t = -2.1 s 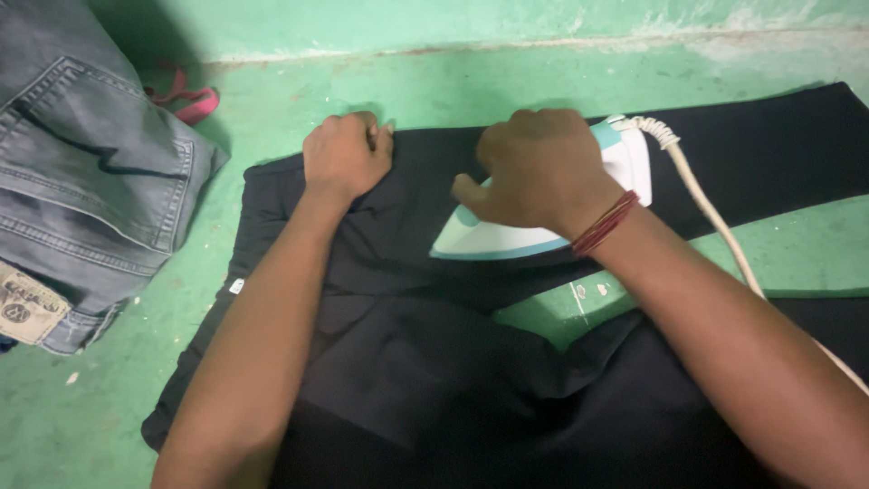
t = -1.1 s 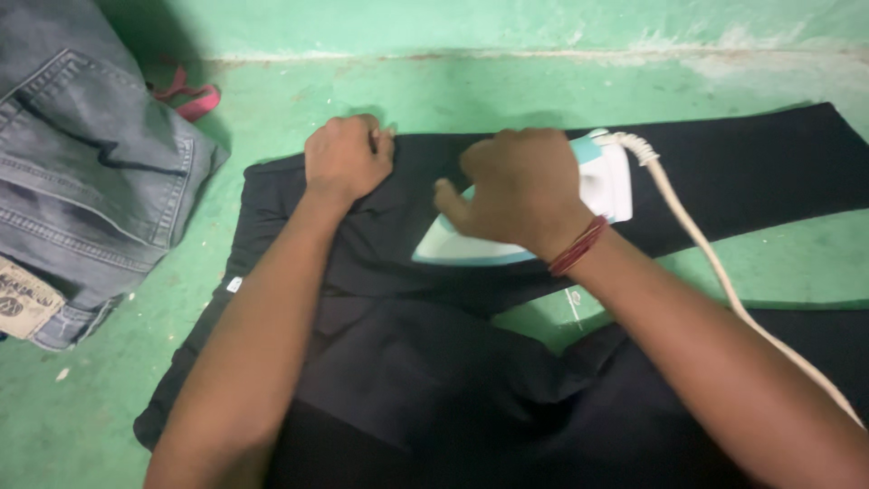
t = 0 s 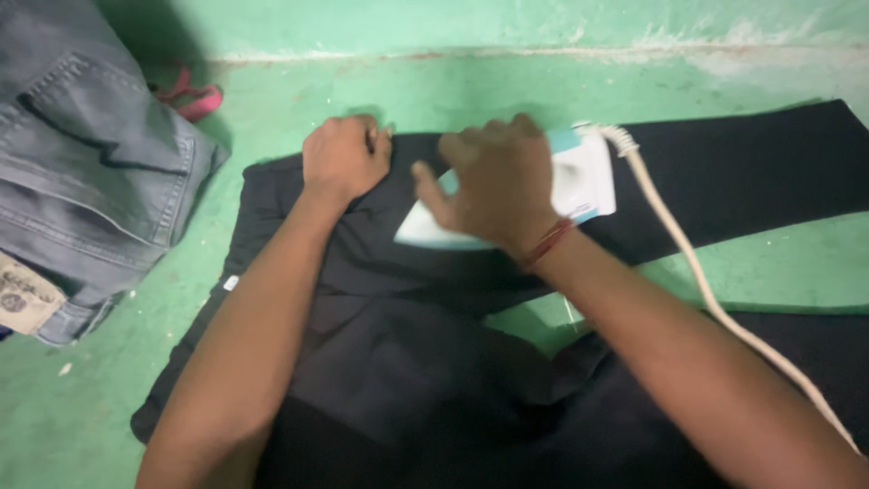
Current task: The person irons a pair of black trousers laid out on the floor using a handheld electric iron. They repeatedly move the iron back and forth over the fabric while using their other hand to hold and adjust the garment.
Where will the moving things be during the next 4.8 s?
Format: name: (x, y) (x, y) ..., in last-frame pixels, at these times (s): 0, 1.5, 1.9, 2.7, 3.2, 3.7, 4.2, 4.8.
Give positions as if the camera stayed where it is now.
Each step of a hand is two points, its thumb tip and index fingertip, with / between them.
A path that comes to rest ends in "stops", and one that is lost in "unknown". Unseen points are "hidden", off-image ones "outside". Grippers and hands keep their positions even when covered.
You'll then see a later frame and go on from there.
white and teal electric iron: (516, 190) (547, 177) (672, 154) (565, 170) (646, 156) (502, 208) (733, 143) (497, 219)
right hand: (420, 172)/(458, 174) (459, 151)/(499, 148) (604, 105)/(632, 109) (478, 140)/(519, 143) (573, 109)/(608, 119) (410, 199)/(453, 193) (672, 95)/(705, 104) (401, 212)/(445, 207)

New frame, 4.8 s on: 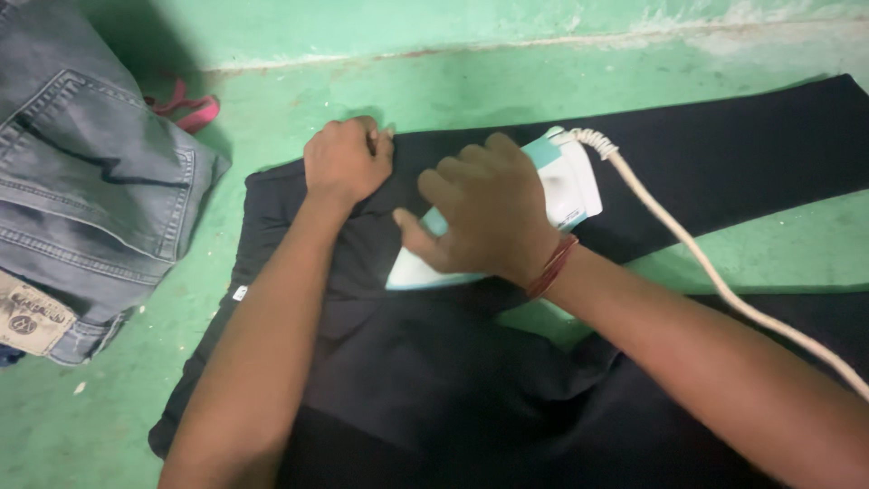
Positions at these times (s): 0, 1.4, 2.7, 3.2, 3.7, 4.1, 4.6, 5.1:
white and teal electric iron: (502, 217) (755, 129) (795, 143) (821, 161) (824, 157) (804, 167) (718, 162) (659, 171)
left hand: (388, 135)/(372, 147) (386, 138)/(370, 155) (391, 140)/(373, 153) (391, 137)/(375, 150) (426, 151)/(380, 143) (500, 177)/(472, 157) (528, 202)/(518, 160) (535, 221)/(517, 147)
right hand: (405, 214)/(450, 207) (696, 103)/(755, 100) (729, 117)/(761, 97) (745, 125)/(764, 97) (755, 129)/(766, 92) (753, 141)/(744, 95) (636, 157)/(629, 123) (578, 162)/(575, 131)

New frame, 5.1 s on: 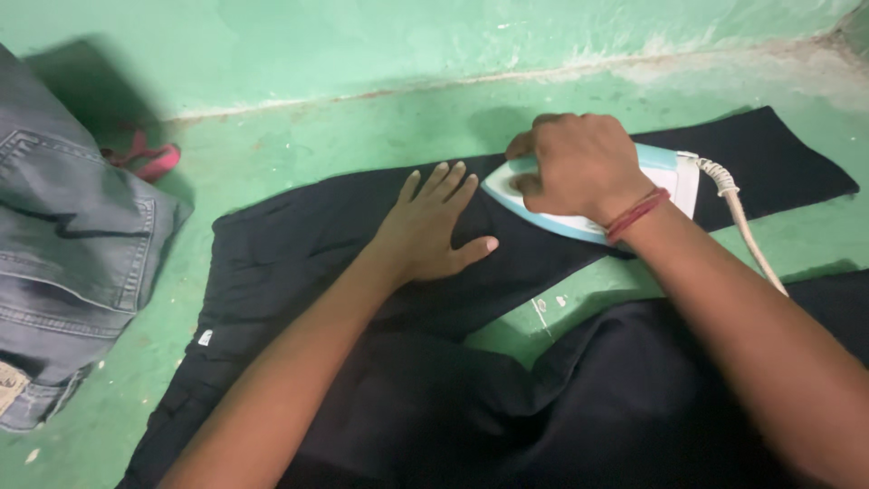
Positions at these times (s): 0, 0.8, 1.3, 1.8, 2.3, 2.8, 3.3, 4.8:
white and teal electric iron: (597, 193) (565, 182) (546, 191) (546, 191) (541, 191) (507, 219) (435, 207) (642, 206)
left hand: (490, 246)/(468, 176) (491, 262)/(454, 170) (487, 259)/(449, 175) (485, 246)/(450, 174) (475, 244)/(449, 178) (341, 188)/(312, 182) (327, 179)/(305, 185) (529, 275)/(497, 192)
right hand: (524, 188)/(518, 160) (494, 205)/(489, 179) (475, 211)/(469, 192) (503, 147)/(496, 146) (510, 139)/(505, 135) (426, 266)/(433, 221) (355, 217)/(375, 188) (559, 222)/(579, 197)

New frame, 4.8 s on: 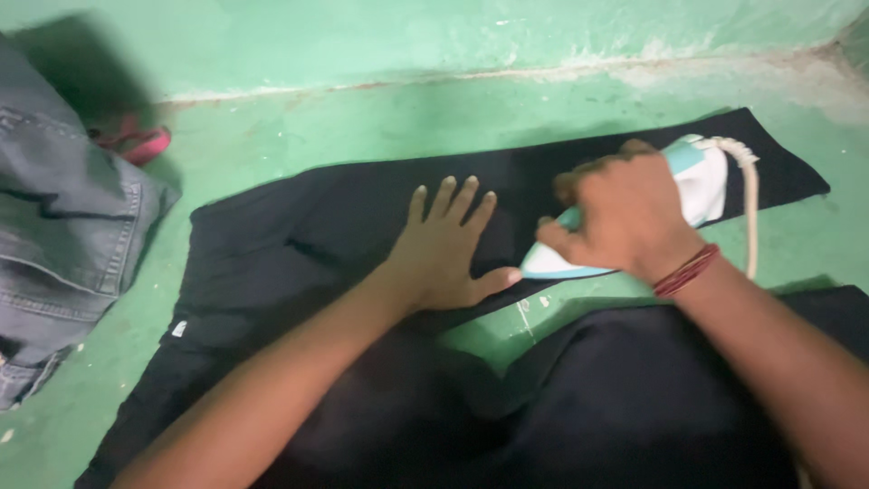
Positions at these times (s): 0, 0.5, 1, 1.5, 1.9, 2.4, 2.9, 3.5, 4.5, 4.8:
white and teal electric iron: (631, 213) (739, 178) (635, 227) (775, 176) (675, 215) (703, 169) (614, 178) (672, 156) (559, 168) (606, 158)
left hand: (515, 279)/(486, 192) (520, 296)/(492, 191) (521, 303)/(495, 194) (521, 310)/(498, 196) (523, 309)/(503, 197) (524, 305)/(501, 198) (520, 305)/(522, 218) (517, 306)/(515, 218) (482, 232)/(464, 175) (480, 231)/(459, 175)
right hand: (547, 227)/(569, 201) (660, 181)/(676, 136) (547, 243)/(550, 188) (685, 165)/(716, 171) (584, 212)/(616, 206) (619, 136)/(646, 147) (531, 148)/(555, 154) (597, 119)/(623, 131) (476, 142)/(500, 146) (528, 130)/(556, 138)

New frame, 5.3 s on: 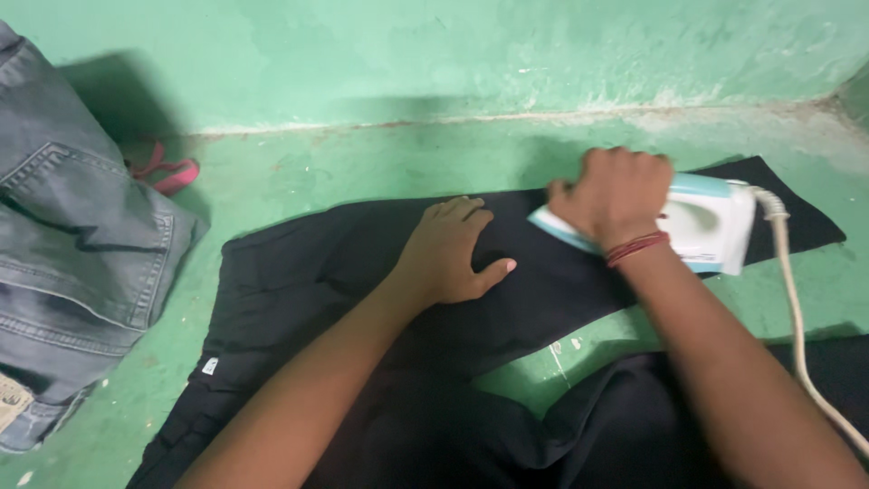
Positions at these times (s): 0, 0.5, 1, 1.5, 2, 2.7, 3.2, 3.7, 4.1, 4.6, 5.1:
white and teal electric iron: (652, 221) (603, 223) (610, 225) (677, 207) (595, 233) (662, 216) (677, 215) (674, 218) (634, 223) (752, 199) (742, 194)
left hand: (507, 267)/(489, 214) (505, 265)/(484, 203) (500, 264)/(476, 207) (500, 260)/(477, 205) (497, 266)/(485, 209) (497, 265)/(487, 211) (498, 267)/(486, 210) (513, 278)/(494, 225) (542, 304)/(525, 234) (537, 287)/(501, 219) (534, 307)/(494, 222)
right hand: (564, 186)/(596, 194) (519, 213)/(542, 174) (529, 217)/(544, 184) (600, 161)/(625, 152) (523, 213)/(521, 182) (591, 188)/(597, 174) (614, 177)/(622, 166) (603, 190)/(601, 161) (566, 190)/(578, 178) (691, 162)/(711, 150) (663, 171)/(675, 143)

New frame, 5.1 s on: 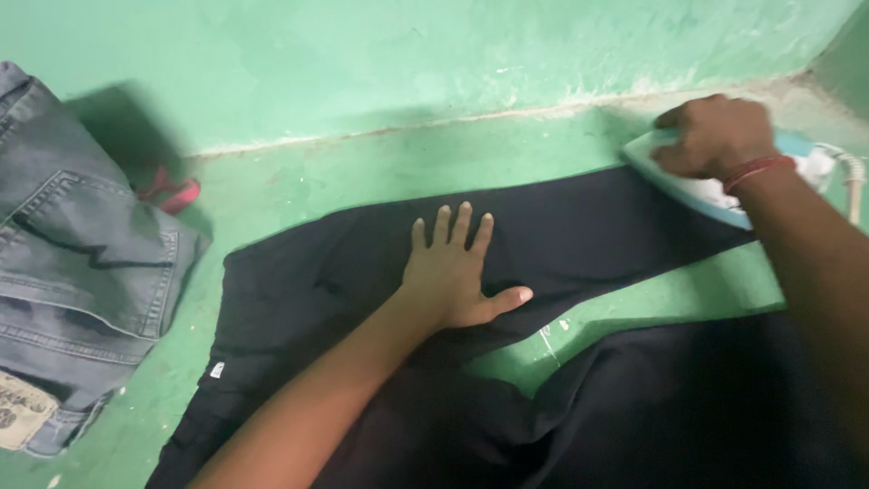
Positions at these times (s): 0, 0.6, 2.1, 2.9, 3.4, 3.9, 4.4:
white and teal electric iron: (733, 173) (703, 169) (643, 239) (617, 240) (777, 191) (725, 192) (664, 207)
left hand: (525, 296)/(483, 216) (525, 301)/(481, 213) (526, 305)/(488, 211) (527, 310)/(485, 215) stops
right hand: (651, 155)/(663, 127) (620, 142)/(679, 151) (728, 183)/(765, 147) (525, 234)/(562, 203) (694, 161)/(740, 135) (643, 183)/(667, 147) (579, 193)/(611, 170)

